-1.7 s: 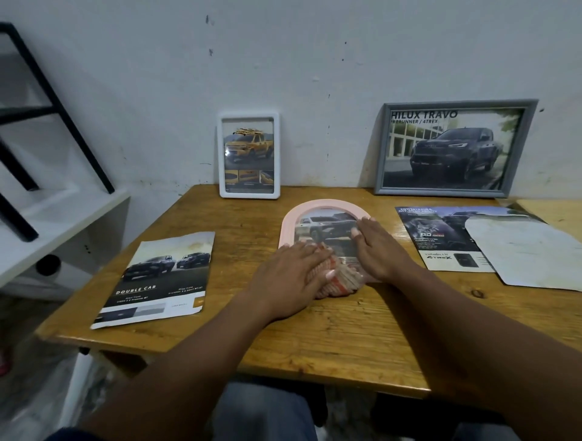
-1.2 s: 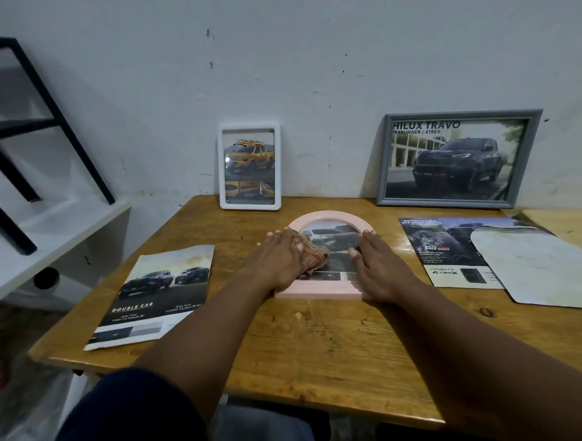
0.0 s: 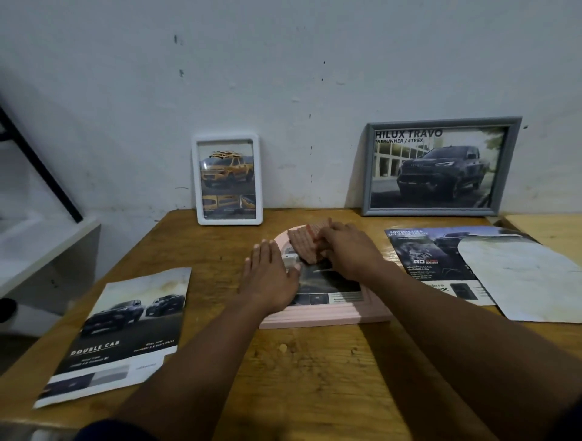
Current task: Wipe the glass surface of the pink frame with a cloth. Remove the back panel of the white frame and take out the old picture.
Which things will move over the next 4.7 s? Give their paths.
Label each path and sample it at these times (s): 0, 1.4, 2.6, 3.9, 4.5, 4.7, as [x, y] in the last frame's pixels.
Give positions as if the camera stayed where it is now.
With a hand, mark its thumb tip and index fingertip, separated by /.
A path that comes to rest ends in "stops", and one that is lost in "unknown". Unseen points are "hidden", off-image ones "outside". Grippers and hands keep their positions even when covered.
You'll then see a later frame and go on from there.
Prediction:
pink arched picture frame: [318, 275] [319, 246] [316, 166] stops
red striped cloth: [306, 244] [414, 335] stops
white picture frame: [227, 179] [227, 179] [227, 179] [226, 179] [248, 188] [294, 223]
yellow truck picture with SAFETY page on reverse: [227, 179] [227, 179] [227, 179] [226, 179] [248, 188] [294, 223]
left hand: [296, 262]/[272, 239] [271, 244]/[272, 236] [297, 185]/[275, 156] [208, 200]/[189, 190] [223, 212]/[223, 216] [265, 238]/[262, 255]
right hand: [324, 251]/[318, 235] [361, 239]/[365, 236] [345, 192]/[349, 178] [247, 205]/[257, 196] [290, 204]/[292, 201] [337, 218]/[338, 228]

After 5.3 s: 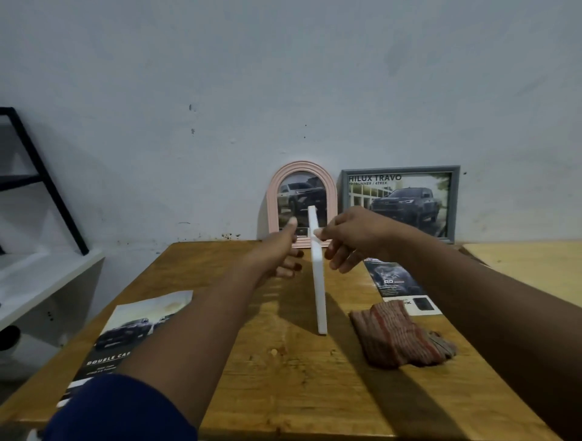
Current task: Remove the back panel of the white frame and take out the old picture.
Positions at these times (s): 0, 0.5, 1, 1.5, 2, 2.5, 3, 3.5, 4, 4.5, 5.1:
white picture frame: [317, 270] [292, 300] [303, 307] [303, 305] [299, 309] [294, 316] [291, 299] stops
brown back panel: hidden [292, 300] [301, 306] [301, 303] [298, 298] [292, 290] [325, 261] [377, 279] [364, 275] stops
left hand: [294, 219]/[303, 242] [263, 274]/[256, 286] [282, 275]/[267, 265] [276, 269]/[260, 263] [274, 265]/[257, 262] [264, 256]/[253, 253] [296, 251]/[287, 240] [356, 287]/[350, 272] [350, 290]/[343, 281] [326, 279]/[325, 266] [236, 292]/[230, 276]
right hand: [320, 235]/[324, 248] [313, 287]/[317, 274] [301, 278]/[312, 265] [298, 267]/[310, 259] [310, 252]/[313, 250] [313, 253]/[310, 250] [346, 231]/[345, 219] [374, 259]/[375, 253] [363, 273]/[362, 269] [334, 264]/[333, 253] [271, 282]/[283, 267]

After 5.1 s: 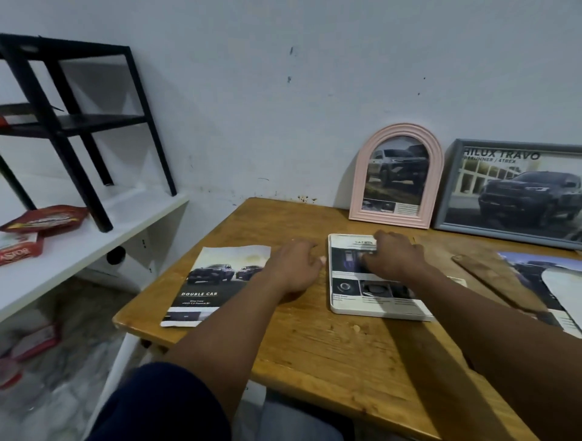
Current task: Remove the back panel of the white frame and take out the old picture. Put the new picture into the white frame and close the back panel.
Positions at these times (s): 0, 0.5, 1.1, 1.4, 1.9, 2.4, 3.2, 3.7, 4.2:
white picture frame: [375, 277] [375, 277] [385, 285] [382, 278] stops
yellow truck picture with SAFETY page on reverse: [371, 279] [378, 277] [380, 262] [419, 241] outside outside outside stops
DOUBLE CAB truck picture: [214, 284] [214, 284] [214, 284] [214, 284] [214, 284] [214, 284] [214, 284] [236, 285] [303, 259]
left hand: [324, 257]/[317, 239] [356, 261]/[343, 246] [354, 253]/[341, 235] [390, 241]/[374, 212] [569, 285]/[552, 276] [577, 312]/[555, 297] [302, 255]/[298, 237] [220, 274]/[218, 261] [284, 246]/[281, 226]
right hand: [360, 254]/[373, 240] [372, 261]/[391, 230] [373, 250]/[384, 211] [416, 223]/[435, 196] outside outside [328, 251]/[330, 234] [241, 282]/[258, 248] [315, 252]/[316, 220]

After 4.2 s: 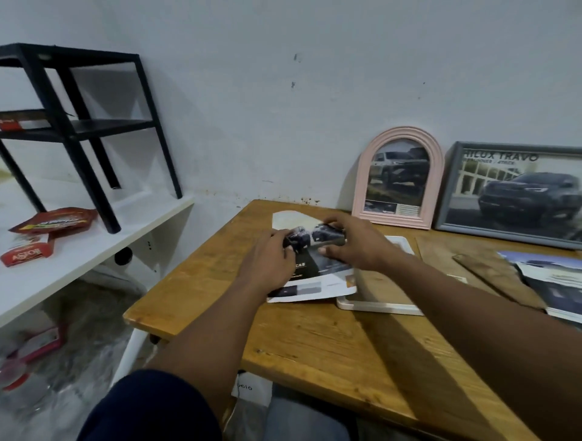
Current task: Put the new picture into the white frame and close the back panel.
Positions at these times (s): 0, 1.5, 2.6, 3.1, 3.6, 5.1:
brown back panel: [473, 273] [473, 273] [479, 272] [478, 239] [387, 266] [382, 272]
DOUBLE CAB truck picture: [309, 257] [387, 270] [437, 264] [437, 264] [437, 264] hidden
left hand: [290, 245]/[287, 226] [368, 279]/[358, 260] [447, 279]/[432, 255] [419, 240]/[405, 228] [342, 250]/[345, 247] [365, 255]/[358, 241]
right hand: [322, 250]/[322, 219] [393, 268]/[395, 258] [471, 275]/[506, 256] [473, 242]/[500, 233] [387, 265]/[414, 250] [390, 248]/[396, 250]

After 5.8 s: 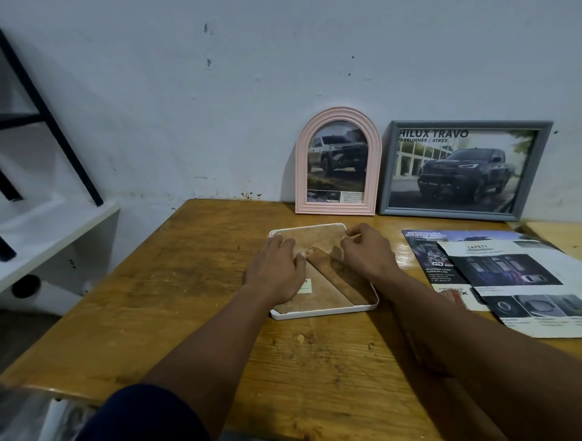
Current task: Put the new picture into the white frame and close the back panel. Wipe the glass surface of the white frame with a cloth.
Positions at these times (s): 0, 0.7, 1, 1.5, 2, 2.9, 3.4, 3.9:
red striped cloth: [432, 341] [432, 341] [432, 341] [432, 341] [445, 357] [359, 228] [297, 247] [328, 252]
white picture frame: [320, 270] [301, 242] [304, 256] [319, 275] stops
DOUBLE CAB truck picture: hidden [305, 244] [305, 258] [320, 280] [336, 285] [326, 279] [319, 283] [307, 281]
left hand: [303, 251]/[294, 238] [304, 185]/[297, 205] [277, 225]/[285, 238] [297, 260]/[287, 251] [347, 270]/[326, 241] [288, 252]/[278, 233] [287, 254]/[277, 234] [293, 253]/[283, 240]
right hand: [343, 237]/[343, 232] [322, 181]/[314, 172] [343, 229]/[346, 224] [345, 263]/[346, 254] [395, 298]/[394, 274] [353, 235]/[346, 218] [301, 255]/[294, 247] [323, 267]/[334, 250]

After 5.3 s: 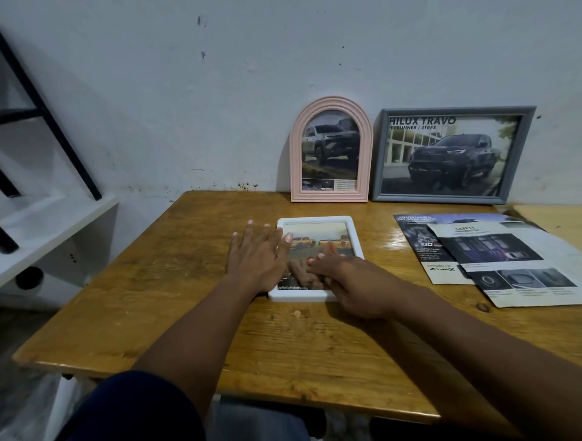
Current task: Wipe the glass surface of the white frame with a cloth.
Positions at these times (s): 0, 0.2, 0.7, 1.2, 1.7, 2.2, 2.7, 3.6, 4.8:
red striped cloth: [309, 271] [327, 268] [321, 284] [382, 205] [339, 255] [323, 277] [346, 301] [305, 244] [326, 233]
DOUBLE CAB truck picture: [318, 253] [316, 255] [319, 258] [320, 263] [321, 261] [330, 253] [314, 249] [318, 267] [326, 260]
left hand: [288, 236]/[280, 225] [291, 236]/[281, 226] [287, 234]/[281, 226] [293, 232]/[283, 223] [312, 243]/[302, 231] [309, 228]/[301, 226] [357, 296]/[346, 258] [296, 236]/[280, 218] [296, 240]/[276, 220]
right hand: [328, 282]/[309, 266] [324, 293]/[328, 275] [336, 291]/[317, 285] [387, 183]/[375, 196] [344, 256]/[342, 239] [298, 292]/[301, 267] [354, 247]/[348, 247] [349, 258]/[345, 250] [344, 227]/[336, 218]

